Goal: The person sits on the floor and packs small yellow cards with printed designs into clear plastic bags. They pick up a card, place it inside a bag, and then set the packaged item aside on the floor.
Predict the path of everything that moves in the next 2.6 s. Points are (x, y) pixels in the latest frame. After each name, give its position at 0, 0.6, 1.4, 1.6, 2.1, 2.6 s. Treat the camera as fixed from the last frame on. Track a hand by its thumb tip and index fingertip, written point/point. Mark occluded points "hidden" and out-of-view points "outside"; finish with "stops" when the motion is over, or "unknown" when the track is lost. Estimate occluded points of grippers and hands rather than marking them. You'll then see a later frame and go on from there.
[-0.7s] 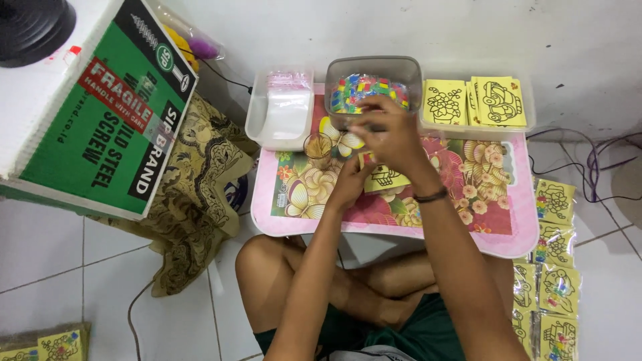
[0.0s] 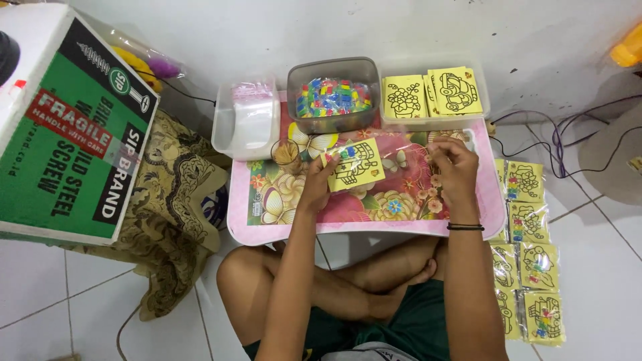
left hand: (335, 156)/(339, 158) (328, 150)/(332, 153) (333, 154)/(338, 157) (334, 155)/(338, 157) (348, 163)/(345, 158) (349, 164)/(345, 156)
right hand: (429, 148)/(430, 147) (411, 145)/(418, 147) (374, 157)/(376, 152) (368, 162)/(369, 153) (368, 167)/(370, 158) (373, 161)/(372, 156)

